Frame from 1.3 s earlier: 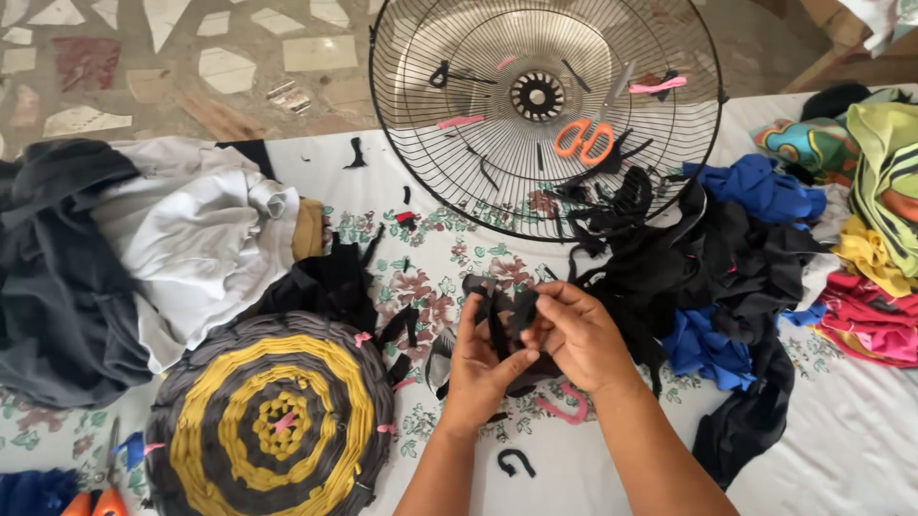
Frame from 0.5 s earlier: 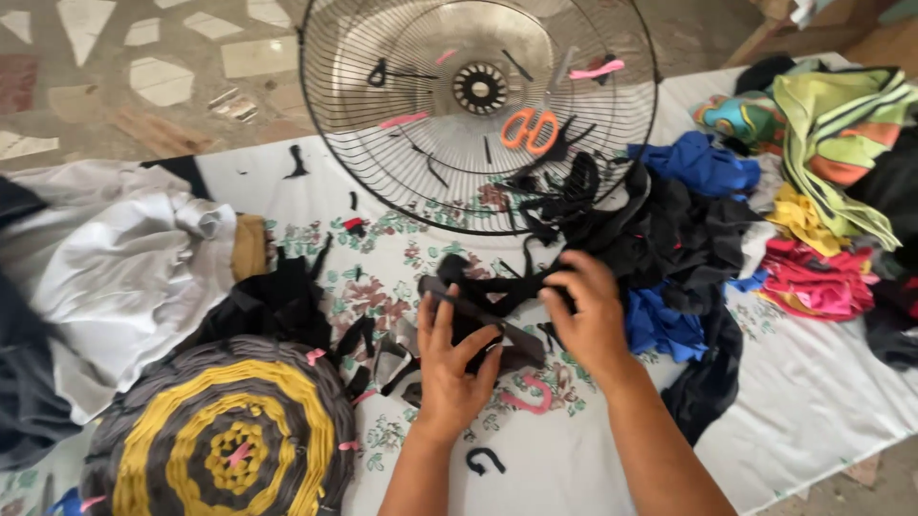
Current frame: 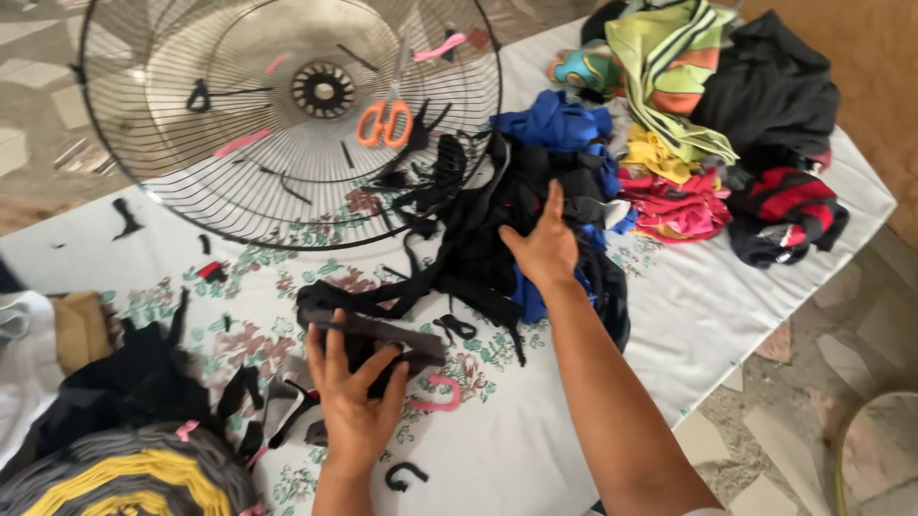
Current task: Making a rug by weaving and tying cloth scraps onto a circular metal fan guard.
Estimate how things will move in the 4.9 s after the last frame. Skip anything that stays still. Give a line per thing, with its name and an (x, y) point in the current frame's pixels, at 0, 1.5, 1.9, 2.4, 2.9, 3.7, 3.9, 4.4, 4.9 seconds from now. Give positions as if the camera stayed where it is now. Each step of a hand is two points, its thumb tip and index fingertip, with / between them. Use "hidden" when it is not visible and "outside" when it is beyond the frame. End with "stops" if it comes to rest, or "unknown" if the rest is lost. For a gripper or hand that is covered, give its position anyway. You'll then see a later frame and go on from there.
round black wire fan guard: (323, 90) (291, 116) (312, 123) (438, 94) (435, 101) stops
bunch of black cloth scraps: (524, 229) (333, 331) (335, 349) (359, 314) (352, 291) (339, 280) (327, 273) stops
black cloth strip with gray patch: hidden hidden hidden hidden hidden (389, 266) (394, 254) (414, 272) (400, 294)
dark gray cloth scrap: (376, 341) (325, 490) (325, 490) hidden hidden hidden hidden hidden hidden
left hand: (402, 367)/(393, 347) (262, 361)/(180, 361) (249, 375)/(161, 356) (332, 284)/(234, 249) (301, 266)/(228, 223) (347, 348)/(273, 294) (367, 336)/(272, 297) (368, 338)/(294, 281) (337, 361)/(273, 316)
right hand: (503, 231)/(567, 180) (426, 216)/(427, 210) (435, 218)/(435, 208) (500, 218)/(513, 205) (419, 301)/(420, 291) (396, 290)/(403, 256) (401, 276)/(411, 264) (490, 201)/(486, 193) (467, 255)/(488, 215)

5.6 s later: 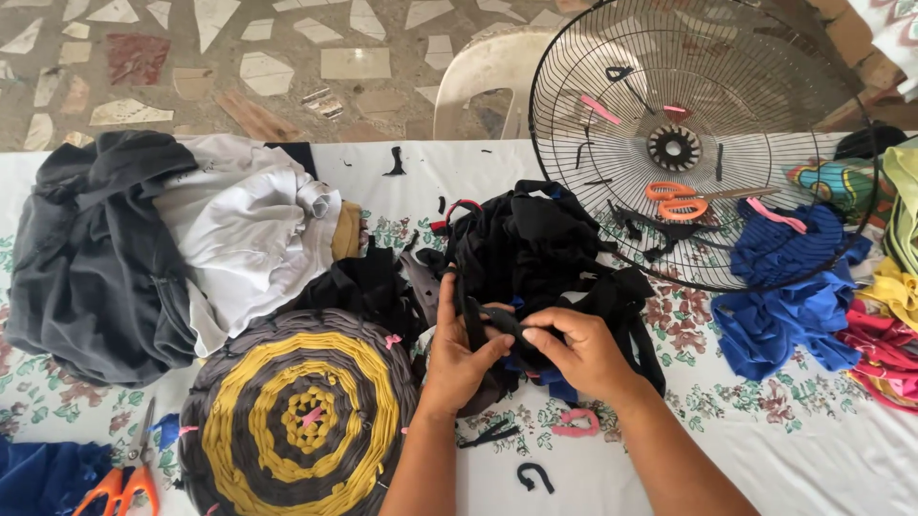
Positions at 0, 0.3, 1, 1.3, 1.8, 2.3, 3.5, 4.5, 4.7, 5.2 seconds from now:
black cloth strip with gray patch: (528, 337) (524, 331) (521, 309) (556, 304) (519, 324) (515, 322) (509, 317) (527, 347) stops
left hand: (509, 343)/(453, 272) (506, 339)/(464, 270) (422, 318)/(396, 288) (445, 315)/(412, 279) (482, 321)/(423, 276) (484, 320)/(429, 277) (485, 318)/(419, 280) (523, 354)/(468, 288) (517, 349)/(497, 320) (514, 343)/(521, 334)
right hand: (527, 336)/(524, 326) (526, 325)/(523, 312) (641, 309)/(633, 305) (689, 284)/(683, 286) (496, 346)/(503, 294) (506, 341)/(510, 290) (510, 326)/(511, 318) (536, 343)/(532, 338) (542, 343)/(542, 344) (547, 339)/(540, 330)

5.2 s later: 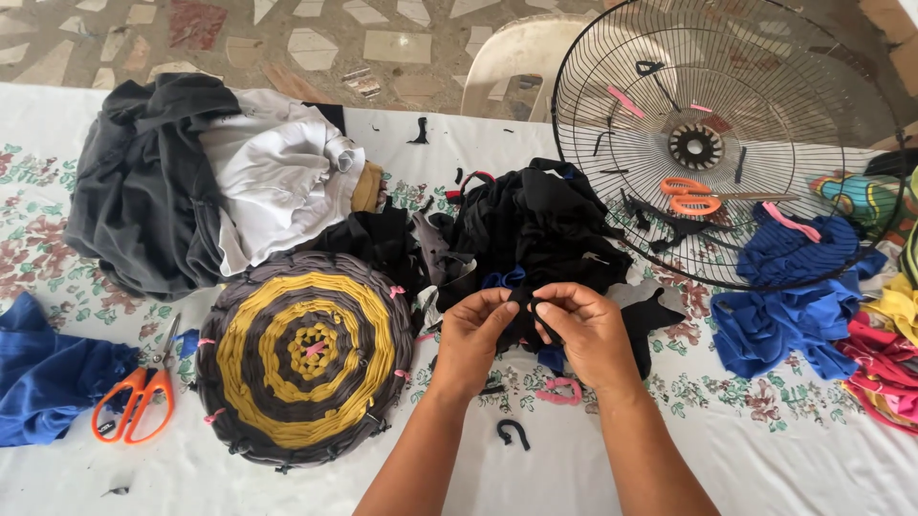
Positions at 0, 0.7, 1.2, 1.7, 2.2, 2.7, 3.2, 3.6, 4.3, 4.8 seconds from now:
black cloth strip with gray patch: (524, 308) (531, 317) (535, 325) (533, 321) (534, 332) (524, 309) (529, 308) (527, 314) (528, 314) (530, 303)
left hand: (512, 304)/(520, 298) (520, 315)/(520, 306) (523, 320)/(529, 313) (521, 312)/(526, 312) (529, 326)/(532, 328) (487, 276)/(495, 285) (509, 289)/(517, 293) (519, 300)/(527, 298) (513, 289)/(522, 295) (513, 289)/(522, 294)
right hand: (544, 305)/(538, 296) (535, 306)/(536, 284) (539, 307)/(536, 274) (541, 320)/(535, 310) (544, 335)/(543, 325) (545, 326)/(545, 319) (547, 318)/(545, 308) (535, 303)/(534, 298) (534, 304)/(538, 298) (540, 293)/(540, 292)

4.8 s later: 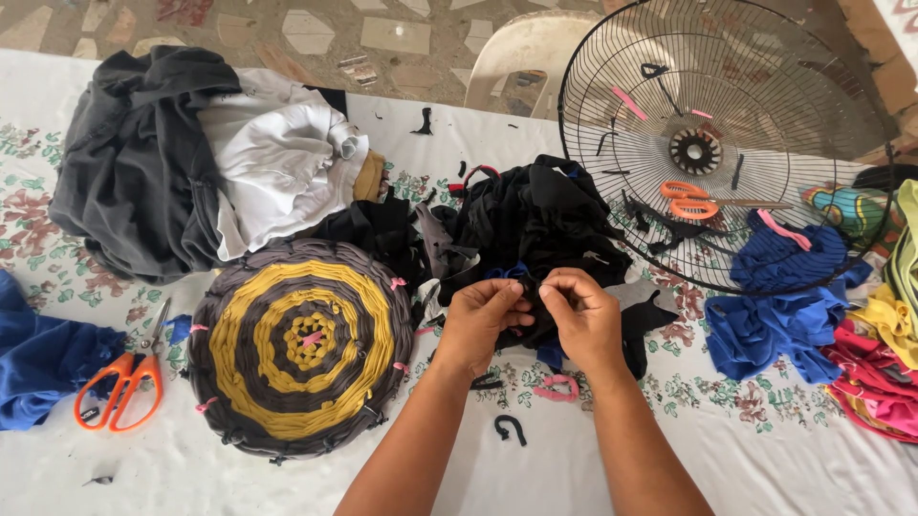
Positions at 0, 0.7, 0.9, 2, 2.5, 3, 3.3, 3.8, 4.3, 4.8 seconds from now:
black cloth strip with gray patch: (532, 301) (528, 301) (525, 305) (534, 304) (538, 307) (527, 298) (520, 296) (533, 290) (506, 299) (504, 283)
left hand: (515, 286)/(524, 291) (521, 289)/(523, 294) (517, 288)/(523, 299) (529, 298)/(532, 302) (531, 301)/(533, 299) (501, 274)/(507, 277) (483, 265)/(490, 271) (470, 252)/(477, 260) (472, 250)/(474, 258) (386, 231)/(395, 240)
right hand: (543, 291)/(544, 290) (534, 300)/(538, 295) (533, 303)/(535, 297) (544, 300)/(541, 294) (544, 295)/(542, 296) (542, 297)/(542, 294) (529, 309)/(531, 297) (558, 305)/(571, 303) (519, 307)/(526, 305) (573, 310)/(580, 299)

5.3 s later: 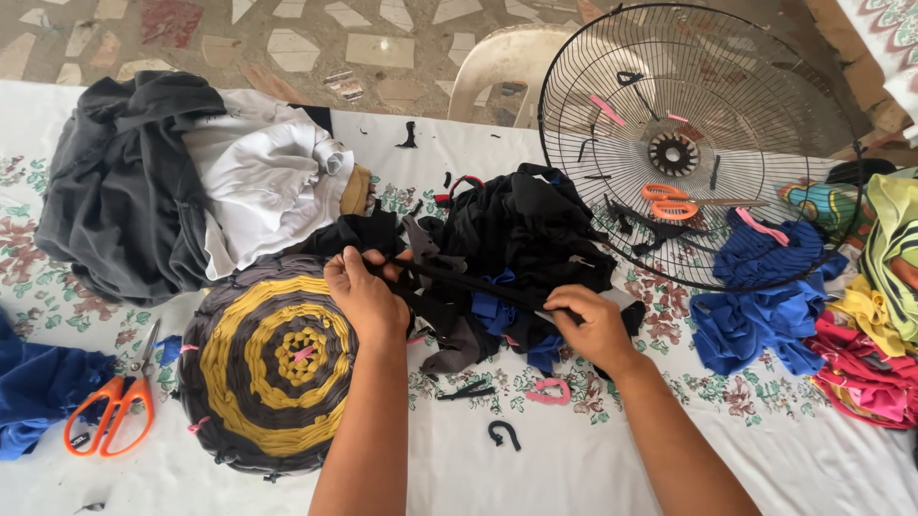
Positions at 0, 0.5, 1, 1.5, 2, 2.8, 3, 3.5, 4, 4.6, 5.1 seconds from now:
black cloth strip with gray patch: (476, 285) (475, 290) (469, 282) (530, 298) (507, 304) (485, 287) (481, 290) (472, 290) (482, 292) (507, 298) (482, 288)
left hand: (349, 246)/(356, 255) (349, 246)/(354, 251) (348, 247)/(351, 250) (521, 275)/(513, 268) (494, 252)/(482, 252) (438, 228)/(426, 226) (436, 225)/(422, 225) (425, 228)/(413, 224) (442, 242)/(430, 238) (501, 236)/(485, 239) (437, 218)/(424, 219)
right hand: (554, 314)/(553, 306) (540, 331)/(550, 309) (549, 316)/(551, 303) (532, 312)/(529, 295) (510, 328)/(520, 317) (527, 306)/(532, 300) (517, 315)/(525, 303) (515, 318)/(518, 307) (539, 305)/(535, 301) (519, 312)/(517, 299) (505, 315)/(519, 310)

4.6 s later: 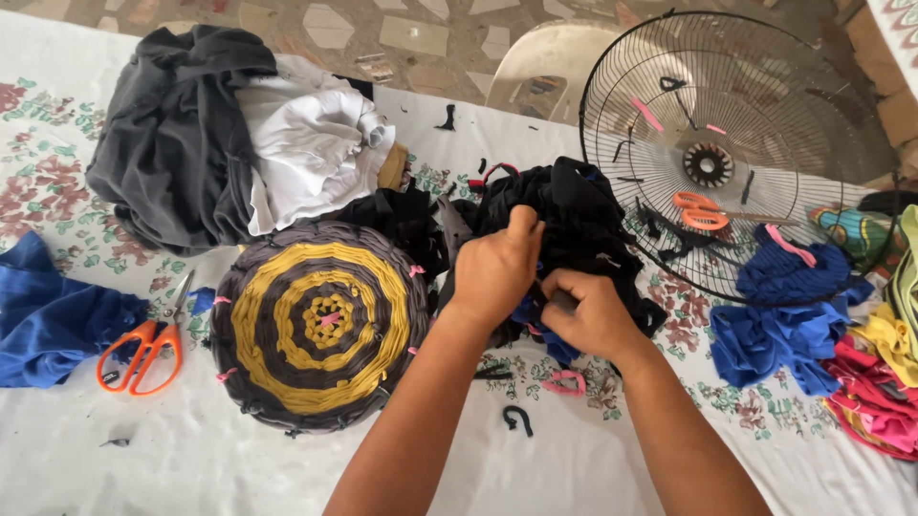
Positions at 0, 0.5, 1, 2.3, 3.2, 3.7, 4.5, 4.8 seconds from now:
black cloth strip with gray patch: (539, 291) (516, 279) (533, 260) (549, 284) (553, 279) (525, 267) (573, 344) (563, 352)
left hand: (542, 229)/(527, 230) (479, 205)/(467, 204) (458, 201)/(445, 198) (528, 209)/(512, 205) (459, 209)/(444, 207) (450, 208)/(437, 205) (534, 279)/(538, 287) (536, 287)/(539, 287)
right hand: (548, 307)/(548, 294) (534, 309)/(549, 305) (604, 287)/(605, 276) (577, 299)/(573, 293) (659, 304)/(658, 257) (604, 309)/(620, 267) (691, 267)/(692, 287) (591, 294)/(591, 287)

